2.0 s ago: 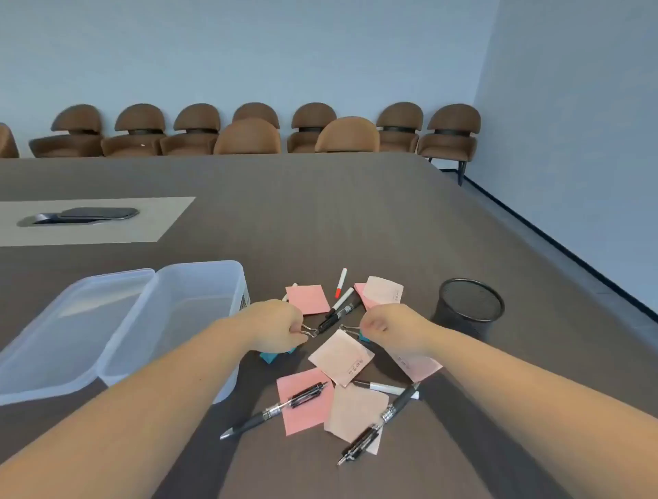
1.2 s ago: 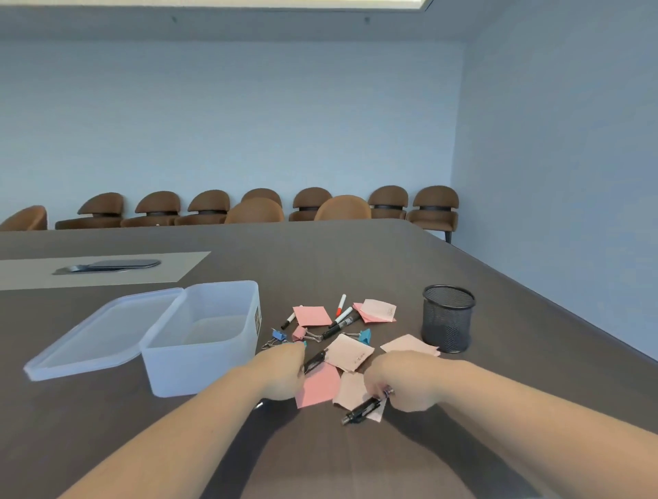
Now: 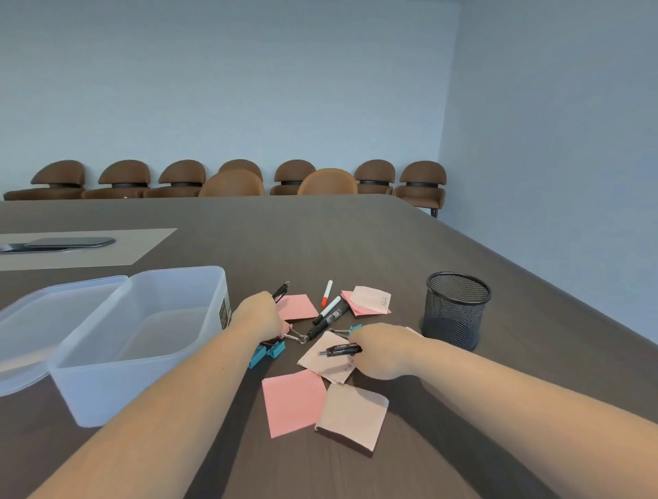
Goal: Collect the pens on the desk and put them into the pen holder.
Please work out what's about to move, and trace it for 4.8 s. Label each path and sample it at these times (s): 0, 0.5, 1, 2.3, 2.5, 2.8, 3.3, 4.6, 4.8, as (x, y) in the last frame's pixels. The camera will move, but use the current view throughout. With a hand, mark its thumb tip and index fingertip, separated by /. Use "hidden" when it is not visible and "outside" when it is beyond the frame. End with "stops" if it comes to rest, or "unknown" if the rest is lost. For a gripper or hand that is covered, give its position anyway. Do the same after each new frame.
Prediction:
black click pen: (279, 294) (282, 291) (276, 282) (335, 265) (306, 254) (272, 241) (244, 267) (290, 279) (290, 278)
black click pen: (345, 350) (332, 296) (310, 318) (346, 274) (348, 261) (347, 264) (349, 310) (352, 280) (351, 278)
white marker with red cap: (326, 293) (326, 293) (326, 293) hidden hidden (279, 251) (252, 277) (298, 293) (298, 293)
white marker with black cap: (328, 309) (328, 309) (328, 309) (328, 309) (328, 309) (328, 309) (353, 322) (341, 318) (343, 322)
thick black pen: (327, 321) (327, 321) (321, 327) (349, 277) (347, 268) (345, 268) hidden hidden hidden
left hand: (279, 326)/(265, 310) (289, 325)/(265, 297) (275, 304)/(264, 295) (334, 280)/(332, 284) (311, 263)/(308, 274) (282, 258)/(291, 261) (260, 280)/(265, 293) (307, 283)/(303, 294) (310, 276)/(305, 296)
right hand: (360, 351)/(358, 358) (355, 304)/(346, 303) (340, 321)/(329, 317) (351, 280)/(349, 276) (336, 268)/(355, 275) (335, 269)/(359, 281) (366, 326)/(362, 313) (318, 298)/(335, 302) (324, 292)/(339, 298)

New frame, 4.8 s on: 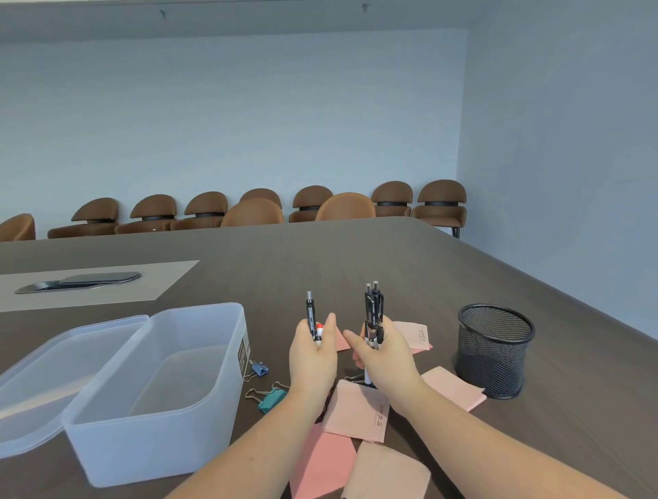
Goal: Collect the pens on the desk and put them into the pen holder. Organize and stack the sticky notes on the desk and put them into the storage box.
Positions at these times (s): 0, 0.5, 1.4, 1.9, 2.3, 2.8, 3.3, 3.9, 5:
black click pen: (311, 316) (392, 239) hidden hidden hidden hidden hidden hidden hidden
black click pen: (374, 314) (467, 229) hidden hidden hidden hidden hidden hidden hidden
white marker with red cap: (319, 331) (402, 255) hidden hidden hidden hidden hidden hidden hidden
white marker with black cap: (368, 362) (449, 289) hidden hidden hidden hidden hidden hidden hidden
pale pink sticky note with writing: (358, 412) (358, 412) (358, 412) (358, 412) (358, 412) (372, 405) (322, 383) (295, 425) (303, 423)
pale pink sticky note with writing: (453, 389) (453, 389) (453, 389) (453, 389) (453, 389) (409, 385) (401, 391) (384, 402) (387, 447)
bright pink sticky note: (324, 462) (324, 462) (324, 462) (324, 462) (324, 462) (324, 462) (324, 462) (324, 462) (325, 429)
pale peach sticky note: (388, 473) (388, 473) (388, 473) (388, 473) (388, 473) (388, 473) (388, 473) (388, 473) (392, 491)
left hand: (330, 313)/(326, 335) (415, 236)/(408, 255) (489, 253)/(465, 252) (419, 265)/(417, 274) (372, 412)/(335, 397) (373, 410)/(330, 390) (315, 379)/(312, 363) (305, 406)/(285, 410) (292, 407)/(289, 392)
right hand: (346, 330)/(363, 337) (433, 243)/(445, 253) (485, 273)/(494, 254) (479, 247)/(471, 246) (428, 388)/(423, 361) (407, 397)/(419, 397) (399, 394)/(426, 368) (384, 378)/(372, 370) (388, 472)/(376, 420)

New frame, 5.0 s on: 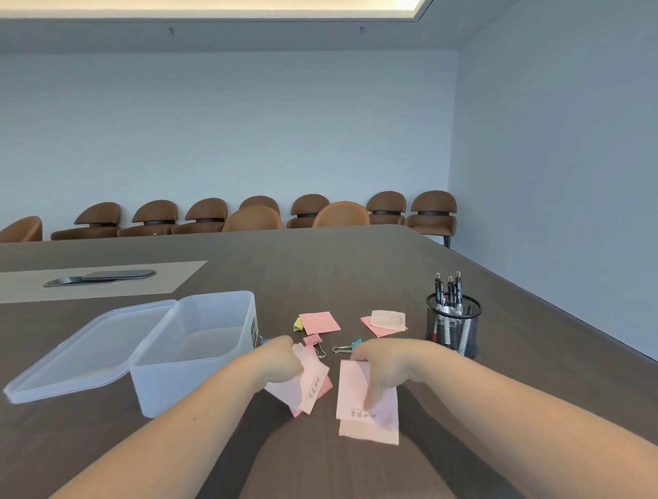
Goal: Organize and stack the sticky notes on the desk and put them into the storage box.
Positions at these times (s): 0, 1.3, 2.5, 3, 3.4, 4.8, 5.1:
pale pink sticky note with writing: (302, 381) (333, 329) hidden hidden hidden hidden hidden
pale pink sticky note with writing: (365, 393) (369, 320) hidden hidden hidden hidden hidden
bright pink sticky note: (319, 389) (339, 328) hidden hidden hidden hidden hidden
pale peach sticky note: (369, 427) (361, 330) hidden hidden hidden hidden hidden
stack of pink sticky notes: (385, 322) (376, 329) (345, 309) (347, 314) (342, 316) (342, 310) (335, 292)
left hand: (294, 365)/(292, 356) (325, 324)/(313, 313) (333, 316)/(332, 291) (342, 291)/(333, 283) (320, 298)/(325, 292) (330, 300)/(329, 303) (321, 286)/(328, 291)
right hand: (364, 405)/(357, 373) (380, 320)/(387, 311) (349, 319)/(358, 293) (353, 323)/(353, 291) (356, 324)/(348, 293) (361, 311)/(358, 297) (366, 293)/(362, 283)

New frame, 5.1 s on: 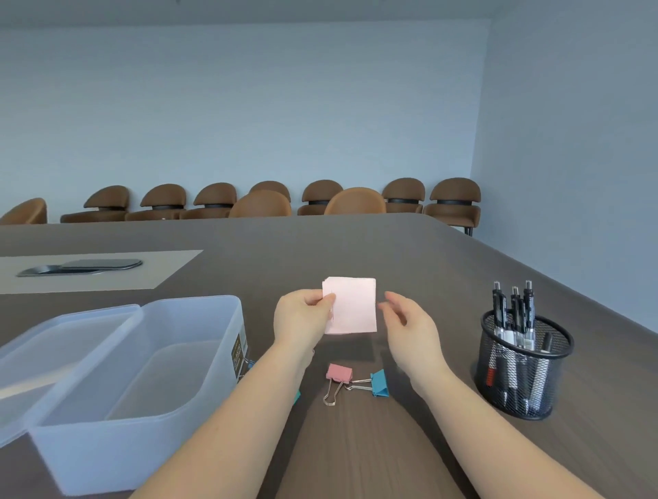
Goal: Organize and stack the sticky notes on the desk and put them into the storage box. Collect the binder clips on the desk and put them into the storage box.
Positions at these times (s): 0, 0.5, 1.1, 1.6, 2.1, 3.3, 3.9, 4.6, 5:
stack of pink sticky notes: (350, 306) (211, 293) (185, 352) (193, 364) (187, 364) (171, 364) stops
left hand: (330, 294)/(339, 302) (197, 284)/(194, 293) (152, 337)/(158, 337) (208, 358)/(189, 349) (201, 353)/(185, 354) (294, 393)/(290, 377) (305, 350)/(294, 349) (287, 353)/(276, 348) (287, 353)/(277, 353)
right hand: (391, 305)/(386, 289) (233, 311)/(243, 317) (222, 332)/(233, 310) (221, 330)/(235, 308) (221, 330)/(235, 303) (323, 379)/(329, 378) (334, 350)/(353, 365) (352, 327)/(371, 358) (352, 327)/(368, 357)

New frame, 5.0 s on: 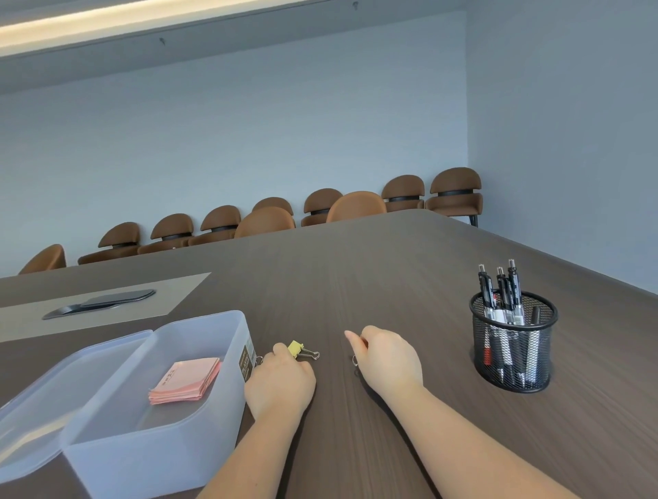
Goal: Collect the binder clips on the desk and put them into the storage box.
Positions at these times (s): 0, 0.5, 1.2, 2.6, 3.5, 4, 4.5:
yellow binder clip: (296, 349) (295, 348) (303, 346) hidden (173, 409) stops
translucent storage box lid: (60, 399) (60, 399) (60, 399) (60, 399) (60, 399) (60, 399) (71, 336)
left hand: (293, 358)/(285, 359) (294, 358)/(284, 356) (288, 357)/(283, 360) (185, 317)/(173, 319) (105, 389)/(121, 368) (31, 444)/(45, 488) outside
right hand: (351, 326)/(369, 353) (297, 333)/(315, 328) (303, 355)/(317, 351) (192, 312)/(211, 317) (177, 361)/(177, 374) (219, 394)/(210, 397) (210, 393)/(193, 389)

